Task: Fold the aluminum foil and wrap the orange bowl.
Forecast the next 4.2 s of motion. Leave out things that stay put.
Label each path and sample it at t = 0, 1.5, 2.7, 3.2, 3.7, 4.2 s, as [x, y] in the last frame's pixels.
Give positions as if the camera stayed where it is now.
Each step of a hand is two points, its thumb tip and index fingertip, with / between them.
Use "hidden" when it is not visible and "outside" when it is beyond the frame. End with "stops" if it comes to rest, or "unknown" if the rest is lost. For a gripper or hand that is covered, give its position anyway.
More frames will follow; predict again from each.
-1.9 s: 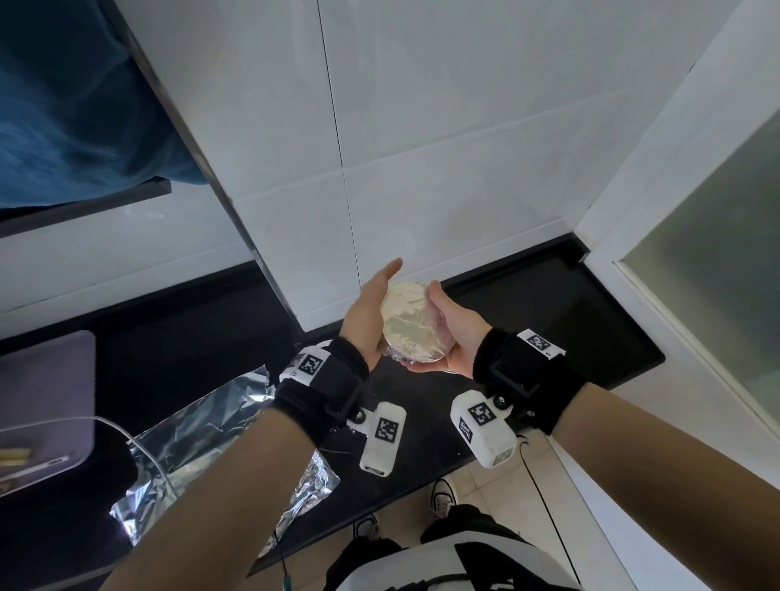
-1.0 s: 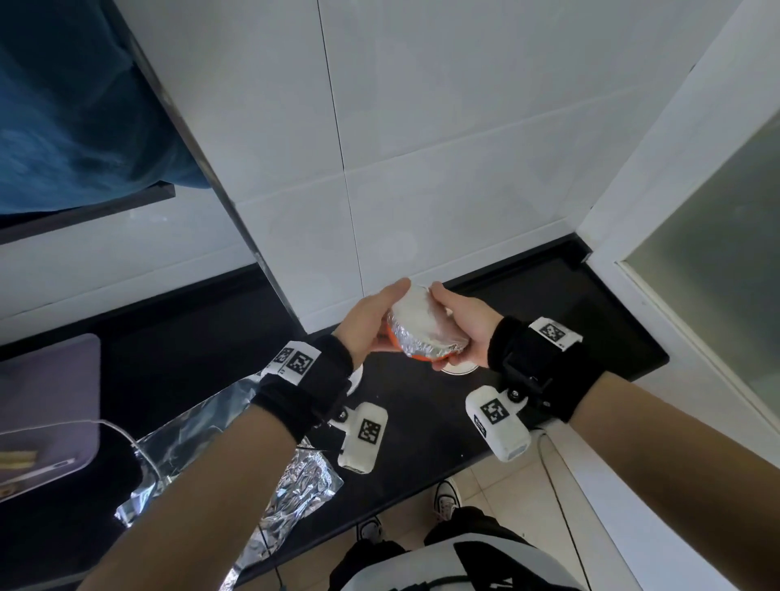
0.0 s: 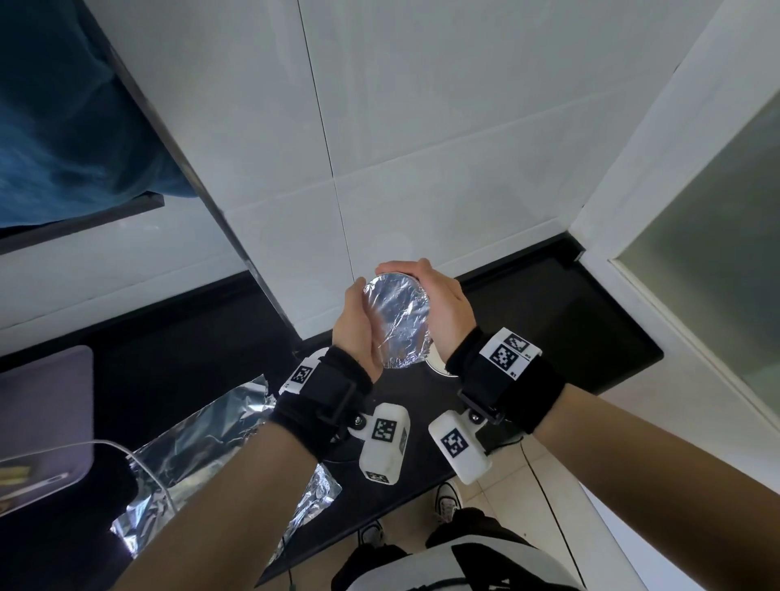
foil-covered orange bowl: [397, 319] [406, 290] [399, 300] [388, 303] [383, 312] [381, 319]
left hand: [371, 279]/[400, 290] [371, 281]/[404, 282] [404, 285]/[401, 238] [376, 277]/[388, 250] [377, 283]/[383, 260] [392, 315]/[399, 282]
right hand: [424, 263]/[384, 271] [442, 252]/[413, 239] [388, 261]/[381, 245] [392, 253]/[372, 254] [385, 257]/[365, 262] [367, 290]/[365, 283]

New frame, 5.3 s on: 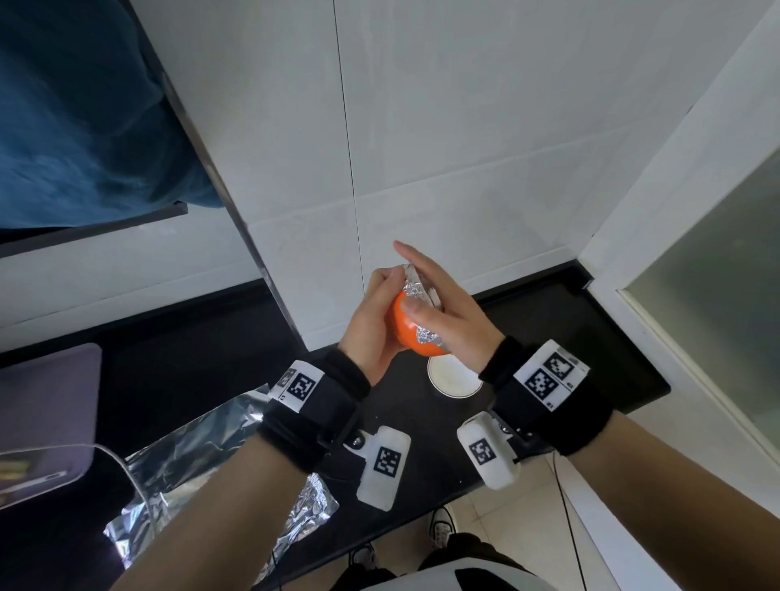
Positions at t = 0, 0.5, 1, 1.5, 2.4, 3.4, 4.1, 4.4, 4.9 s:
foil-covered orange bowl: [419, 313] [495, 286] [500, 263] [510, 257] [486, 282] [492, 278] [499, 283] [512, 283] [540, 284]
left hand: [400, 269]/[415, 278] [486, 263]/[497, 242] [461, 235]/[494, 243] [497, 232]/[498, 244] [469, 252]/[478, 257] [477, 252]/[467, 256] [472, 240]/[469, 258] [530, 277]/[491, 260] [538, 272]/[514, 274]
right hand: [401, 296]/[397, 246] [493, 258]/[490, 218] [540, 217]/[506, 222] [502, 273]/[513, 231] [472, 306]/[489, 249] [481, 308]/[518, 243] [506, 298]/[512, 266] [543, 262]/[525, 267] [548, 269]/[545, 259]

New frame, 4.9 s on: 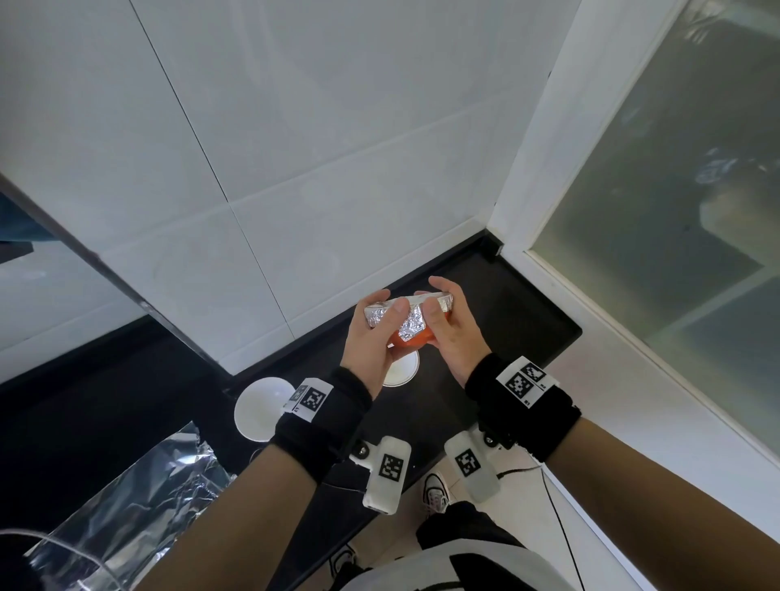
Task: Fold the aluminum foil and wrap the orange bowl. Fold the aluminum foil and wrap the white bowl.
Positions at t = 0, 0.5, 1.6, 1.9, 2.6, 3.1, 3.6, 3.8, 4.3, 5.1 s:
foil-covered orange bowl: [409, 318] [425, 304] [297, 359] [187, 411] [91, 419] [382, 340] stops
crinkled aluminum foil sheet: [155, 534] [155, 534] [155, 534] [155, 534] [155, 534] [155, 534] [155, 534] [155, 534] [137, 534] [272, 466]
left hand: [403, 305]/[393, 296] [419, 289]/[407, 284] [251, 359]/[264, 337] [132, 438]/[145, 410] outside/[5, 570] outside/[17, 585] [88, 532]/[99, 527] [108, 528]/[121, 517] [174, 464]/[176, 428] [259, 404]/[264, 372]
right hand: [423, 297]/[428, 278] [424, 307]/[438, 270] [313, 329]/[297, 320] [215, 405]/[212, 401] [108, 430]/[119, 418] [107, 450]/[127, 427] [146, 487]/[132, 495] [173, 498]/[164, 509] [263, 459]/[282, 438] [347, 397]/[362, 405]

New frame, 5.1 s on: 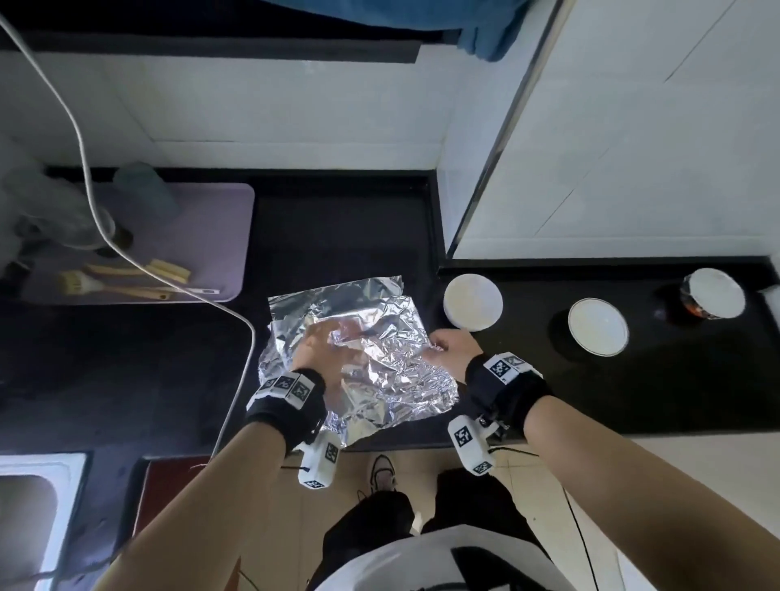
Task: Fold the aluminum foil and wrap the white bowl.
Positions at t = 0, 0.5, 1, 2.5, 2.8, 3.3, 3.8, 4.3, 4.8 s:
crinkled aluminum foil sheet: [372, 366] [389, 348] [403, 340] [376, 406] [379, 404] [350, 399] [361, 411] [347, 408] [349, 431]
left hand: [350, 351]/[356, 326] [333, 343]/[327, 349] [341, 329]/[329, 344] [285, 369]/[278, 355] [348, 396]/[334, 353] [310, 390]/[310, 394] [303, 401]/[305, 409] [287, 418]/[293, 415] [273, 436]/[282, 425]
right hand: [421, 351]/[433, 358] [461, 351]/[458, 347] [479, 368]/[479, 360] [444, 359]/[436, 355] [419, 365]/[414, 363] [422, 391]/[425, 378] [429, 395]/[430, 396] [420, 405]/[416, 396] [429, 410]/[411, 407]

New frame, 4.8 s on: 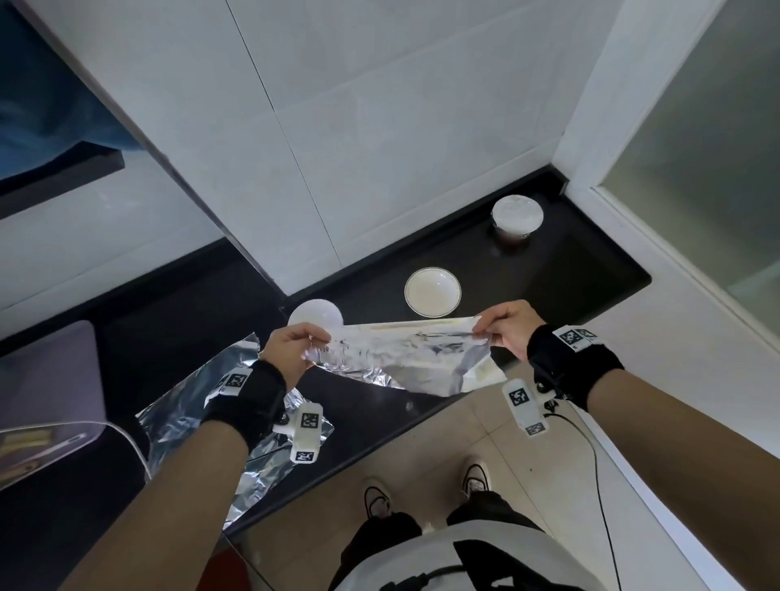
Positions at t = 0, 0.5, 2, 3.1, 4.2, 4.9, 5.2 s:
crinkled aluminum foil sheet: [408, 353] [409, 355] [452, 345] [446, 326] [460, 304] [441, 261] [455, 251]
left hand: [317, 349]/[330, 340] [344, 342]/[353, 351] [394, 360]/[397, 355] [379, 279]/[379, 279] [410, 290]/[433, 279] [421, 272]/[414, 250] [436, 262]/[430, 241]
right hand: [486, 334]/[474, 331] [492, 335]/[478, 333] [428, 375]/[409, 325] [476, 343]/[485, 349] [511, 275]/[497, 271] [490, 246]/[485, 245] [497, 265]/[487, 254]

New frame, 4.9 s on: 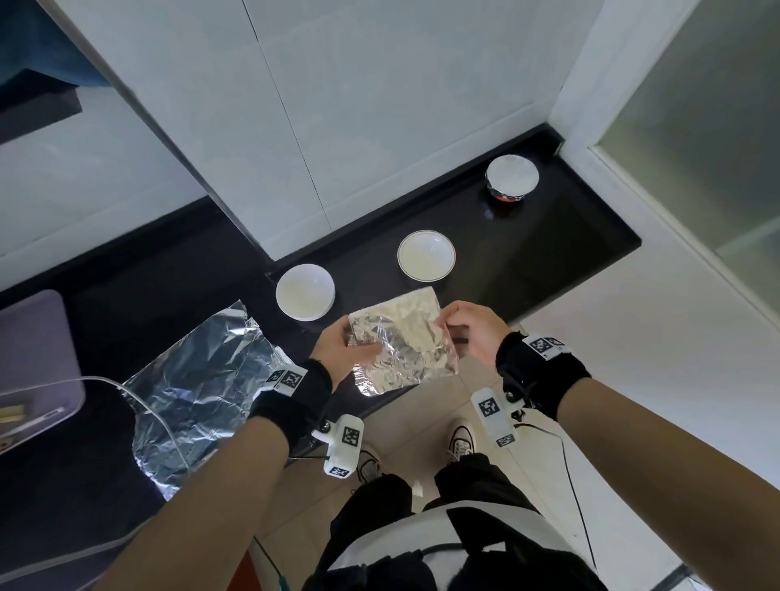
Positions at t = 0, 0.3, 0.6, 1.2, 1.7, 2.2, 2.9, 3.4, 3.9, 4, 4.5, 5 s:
crinkled aluminum foil sheet: [401, 341] [415, 327] [433, 345] [428, 357] [428, 348] [424, 334] [414, 330] [419, 326] [423, 327] [424, 327] [431, 334] [438, 328]
left hand: [381, 353]/[373, 328] [396, 338]/[390, 317] [413, 342]/[398, 333] [394, 348]/[398, 349] [394, 354]/[404, 338] [409, 354]/[399, 318] [405, 350]/[398, 311] [408, 331]/[407, 309] [406, 326]/[410, 313] [408, 327]/[411, 314] [411, 337]/[412, 313] [454, 365]/[434, 295]
right hand: [448, 326]/[443, 327] [457, 340]/[446, 330] [477, 351]/[460, 342] [464, 348]/[455, 339] [472, 358]/[458, 342] [464, 347]/[453, 331] [411, 365]/[409, 306] [419, 361]/[420, 306] [417, 350]/[421, 312] [420, 347]/[424, 314] [434, 368]/[424, 315] [439, 367]/[449, 300]

